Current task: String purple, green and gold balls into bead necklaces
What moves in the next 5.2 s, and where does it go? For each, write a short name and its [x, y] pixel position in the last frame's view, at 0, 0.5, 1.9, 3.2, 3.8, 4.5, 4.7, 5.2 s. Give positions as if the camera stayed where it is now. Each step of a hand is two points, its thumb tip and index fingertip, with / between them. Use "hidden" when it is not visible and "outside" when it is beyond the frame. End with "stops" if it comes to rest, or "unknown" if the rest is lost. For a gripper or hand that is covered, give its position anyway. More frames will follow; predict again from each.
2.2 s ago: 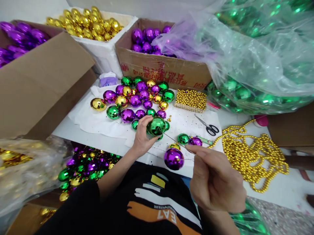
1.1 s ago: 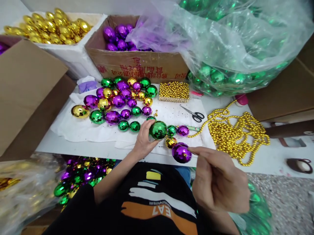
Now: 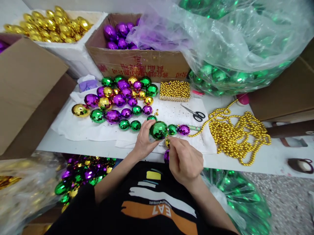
long metal needle: [168, 136] [167, 136] [164, 96] hidden [167, 111] [164, 116] [165, 117] [165, 112]
large green faceted ball: [159, 131] [159, 131] [177, 104] [205, 84] [192, 147] [181, 131] [179, 127] [178, 128]
strand of purple, green and gold balls: [167, 156] [167, 155] [184, 150] [180, 92] [174, 147] [173, 139] stops
small gold bead: hidden hidden hidden hidden [145, 102] [146, 105] [157, 112] [148, 104]
left hand: [163, 137]/[156, 121] [163, 137]/[155, 121] [165, 84]/[168, 90] [162, 106]/[165, 107] [142, 105]/[142, 100] [146, 108]/[145, 104] [156, 108]/[155, 110] [147, 102]/[147, 106]
right hand: [171, 147]/[167, 140] [171, 144]/[166, 139] [188, 110]/[187, 112] [264, 14]/[257, 9] [184, 121]/[183, 118] [176, 122]/[175, 122] [168, 120]/[168, 118] [174, 117]/[174, 119]

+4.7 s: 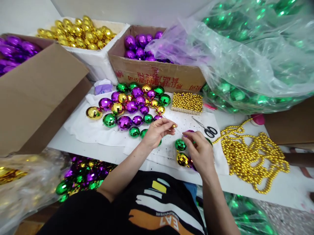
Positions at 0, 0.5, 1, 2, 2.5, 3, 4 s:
long metal needle: [181, 132] [181, 127] [195, 125] [213, 140] [204, 156] [194, 156] [184, 148]
large green faceted ball: [195, 145] [194, 145] [193, 145] [206, 152] [208, 174] [205, 172] [215, 163]
large gold faceted ball: [118, 109] [118, 109] [118, 109] [155, 131] [163, 132] [166, 134] [171, 137]
strand of purple, green and gold balls: [192, 162] [194, 162] [190, 160] [194, 162] [195, 176] [198, 174] [189, 166]
small gold bead: [174, 127] [167, 118] hidden hidden hidden hidden hidden
left hand: [173, 122]/[171, 124] [166, 117]/[164, 119] [150, 117]/[150, 115] [149, 129]/[156, 127] [157, 128]/[165, 127] [161, 130]/[168, 129] [164, 132]/[171, 129]
right hand: [184, 136]/[183, 132] [191, 134]/[190, 135] [202, 129]/[206, 129] [245, 142]/[252, 151] [222, 176]/[231, 171] [207, 172]/[210, 177] [185, 155]/[185, 153]

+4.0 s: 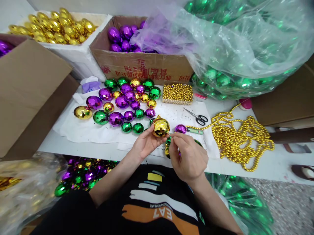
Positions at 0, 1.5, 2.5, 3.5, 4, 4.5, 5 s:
long metal needle: [169, 134] [165, 136] [185, 124] [287, 1] [282, 19] [278, 30] [276, 37]
large green faceted ball: [197, 145] hidden [188, 143] [182, 129] [175, 142] [171, 149] [169, 153]
large gold faceted ball: [161, 128] [155, 126] [174, 115] [206, 104] [224, 84] [169, 134] [170, 136]
strand of purple, green and gold balls: [174, 150] [167, 147] [179, 157] [170, 146] [178, 153] [183, 157] [186, 160]
left hand: [154, 124]/[161, 120] [148, 124]/[157, 121] [162, 102]/[164, 103] [224, 108]/[235, 70] [242, 89]/[242, 71] [177, 134]/[176, 125] [173, 131]/[174, 126]
right hand: [171, 141]/[169, 139] [169, 141]/[168, 140] [186, 126]/[187, 129] [267, 19]/[236, 65] unknown

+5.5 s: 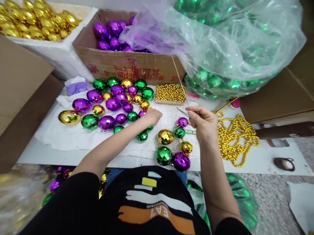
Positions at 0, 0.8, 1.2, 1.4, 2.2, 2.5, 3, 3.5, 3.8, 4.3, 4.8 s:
long metal needle: [180, 81] [163, 122] [159, 124] [159, 124] [144, 94] [153, 101] [172, 103] [190, 105] [190, 108] [186, 115] [184, 113]
large green faceted ball: [164, 156] [164, 156] [164, 156] [164, 156] [164, 156] [164, 156] [166, 135] [162, 132] stops
large gold faceted ball: [165, 137] [165, 137] [165, 137] [165, 137] [165, 137] [165, 137] [177, 124] [174, 129] stops
strand of purple, green and gold balls: [181, 161] [181, 161] [181, 161] [181, 161] [181, 161] [181, 161] [175, 149] [166, 146] stops
left hand: [155, 117]/[158, 120] [146, 108]/[146, 105] [143, 110]/[144, 108] [142, 110]/[143, 108] [157, 101]/[161, 104] [149, 102]/[155, 97] [172, 158]/[177, 146] [146, 135]/[149, 134] [138, 121]/[142, 121] [137, 121]/[139, 121] [142, 99]/[149, 91]
right hand: [188, 111]/[187, 109] [177, 135]/[173, 132] [174, 138]/[170, 136] [173, 138]/[169, 137] [162, 118]/[161, 121] [182, 110]/[180, 115] [269, 3]/[265, 8] [202, 109]/[207, 110] [213, 114]/[214, 116] [208, 119]/[212, 122] [205, 116]/[207, 123]

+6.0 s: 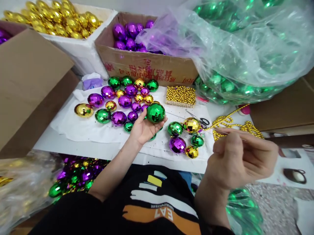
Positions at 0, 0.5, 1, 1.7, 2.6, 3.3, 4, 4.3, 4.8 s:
long metal needle: [189, 121] [182, 130] [180, 133] [178, 137] [177, 133] [187, 134] [199, 137] [193, 137] [188, 136]
large green faceted ball: [156, 114] [156, 115] [156, 117] [157, 117] [165, 121] [166, 123] [167, 124] stops
left hand: [147, 107]/[160, 110] [147, 110]/[160, 112] [147, 112]/[161, 113] [147, 112]/[161, 113] [155, 115]/[171, 117] [157, 116]/[172, 121] [159, 117]/[174, 122] [160, 117]/[175, 122] [160, 117]/[176, 122]
right hand: [234, 132]/[235, 135] [201, 141]/[202, 142] unknown

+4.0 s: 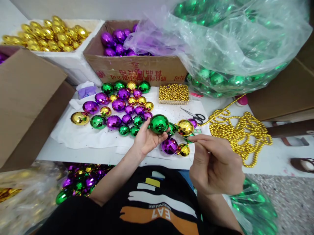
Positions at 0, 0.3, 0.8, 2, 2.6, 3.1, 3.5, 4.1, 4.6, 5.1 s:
long metal needle: [179, 134] [174, 135] [171, 134] [171, 135] [171, 132] [185, 123] [168, 54] outside [201, 35] [167, 113]
large green faceted ball: [159, 124] [160, 124] [161, 125] [161, 125] [163, 125] [175, 114] [173, 126] [191, 109] stops
left hand: [150, 118]/[165, 121] [151, 118]/[167, 121] [152, 118]/[168, 121] [152, 118]/[168, 121] [154, 119]/[169, 121] [164, 97]/[172, 98] [170, 62]/[190, 58] [162, 109]/[163, 108] [164, 113]/[157, 116] [149, 104]/[149, 101]
right hand: [192, 143]/[190, 142] [184, 144]/[180, 144] [176, 140]/[172, 138] [174, 144]/[171, 140] [173, 138]/[169, 134] [186, 125]/[184, 126] [178, 103]/[175, 107] [243, 44]/[224, 63] [202, 71]/[200, 80] [181, 121]/[177, 121]

